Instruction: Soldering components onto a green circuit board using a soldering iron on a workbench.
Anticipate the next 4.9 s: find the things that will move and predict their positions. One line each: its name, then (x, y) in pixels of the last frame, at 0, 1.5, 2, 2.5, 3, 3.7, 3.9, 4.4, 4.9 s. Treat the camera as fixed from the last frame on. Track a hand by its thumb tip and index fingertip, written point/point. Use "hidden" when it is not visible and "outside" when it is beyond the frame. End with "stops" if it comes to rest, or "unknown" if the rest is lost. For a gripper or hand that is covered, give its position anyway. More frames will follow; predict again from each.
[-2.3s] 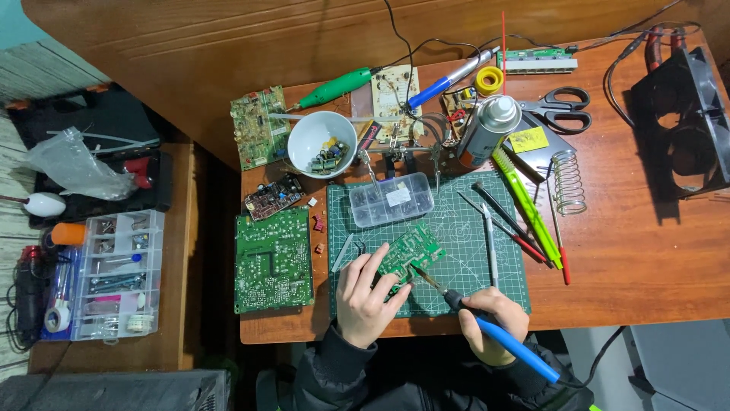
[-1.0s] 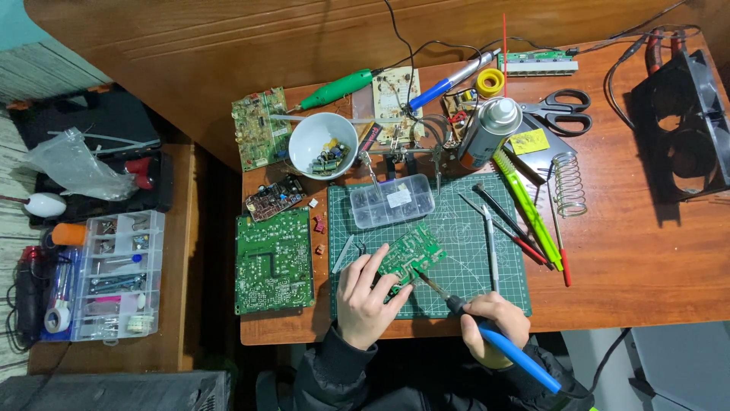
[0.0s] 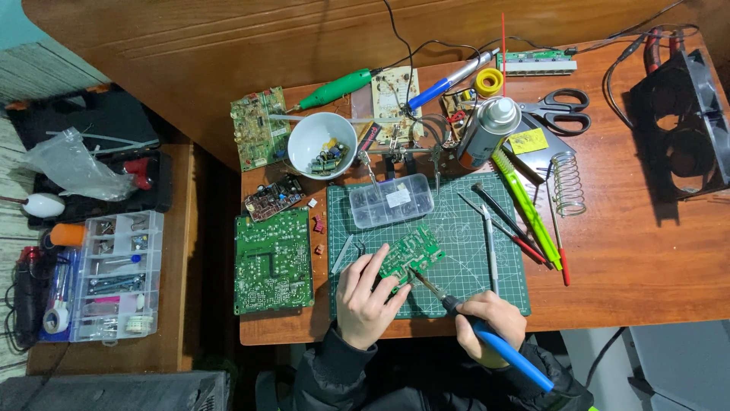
right hand: (457, 314)/(459, 311) (466, 305)/(467, 307) (461, 305)/(464, 304) (471, 306)/(472, 312) (471, 306)/(469, 309) (467, 311)/(466, 313) (463, 311)/(463, 313) stops

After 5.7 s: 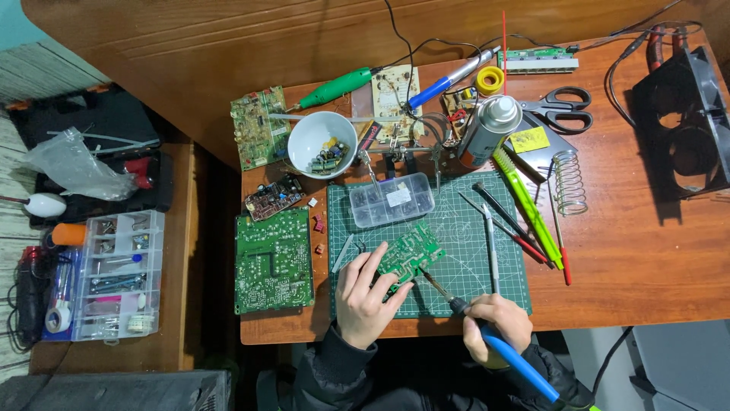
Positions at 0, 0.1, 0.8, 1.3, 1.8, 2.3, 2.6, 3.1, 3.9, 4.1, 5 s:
blue-handled soldering iron: (486, 335) (486, 334) (488, 332) (490, 331) (504, 333) (512, 331) (512, 331) (510, 328) (508, 315) (506, 317) (502, 321)
left hand: (407, 278)/(394, 282) (407, 278)/(394, 282) (408, 279)/(396, 281) (408, 279)/(396, 282) (408, 279)/(395, 283) (408, 277)/(397, 276) (407, 277)/(397, 265) (408, 278)/(398, 266) (410, 282)/(403, 274) stops
right hand: (468, 316)/(466, 315) (468, 316)/(466, 315) (468, 312)/(467, 313) (472, 310)/(470, 312) (486, 315)/(483, 313) (496, 312)/(492, 312) (496, 311)/(491, 310) (494, 307)/(490, 306) (490, 291)/(488, 291) (489, 294)/(485, 294) (485, 297)/(483, 300)

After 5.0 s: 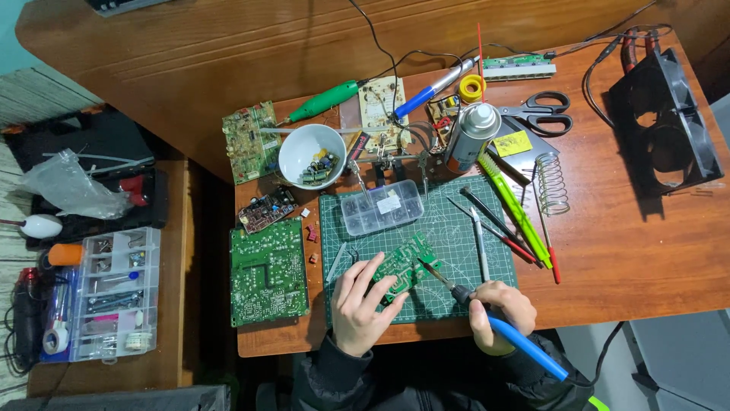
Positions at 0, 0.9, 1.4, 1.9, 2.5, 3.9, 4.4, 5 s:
blue-handled soldering iron: (492, 322) (485, 324) (478, 322) (471, 323) stops
right hand: (474, 299)/(472, 302) (467, 300)/(465, 304) (461, 299)/(461, 305) (450, 303)/(450, 305) (445, 306)/(447, 305) (445, 308)/(447, 307) (447, 308)/(447, 308) (452, 306)/(451, 307)

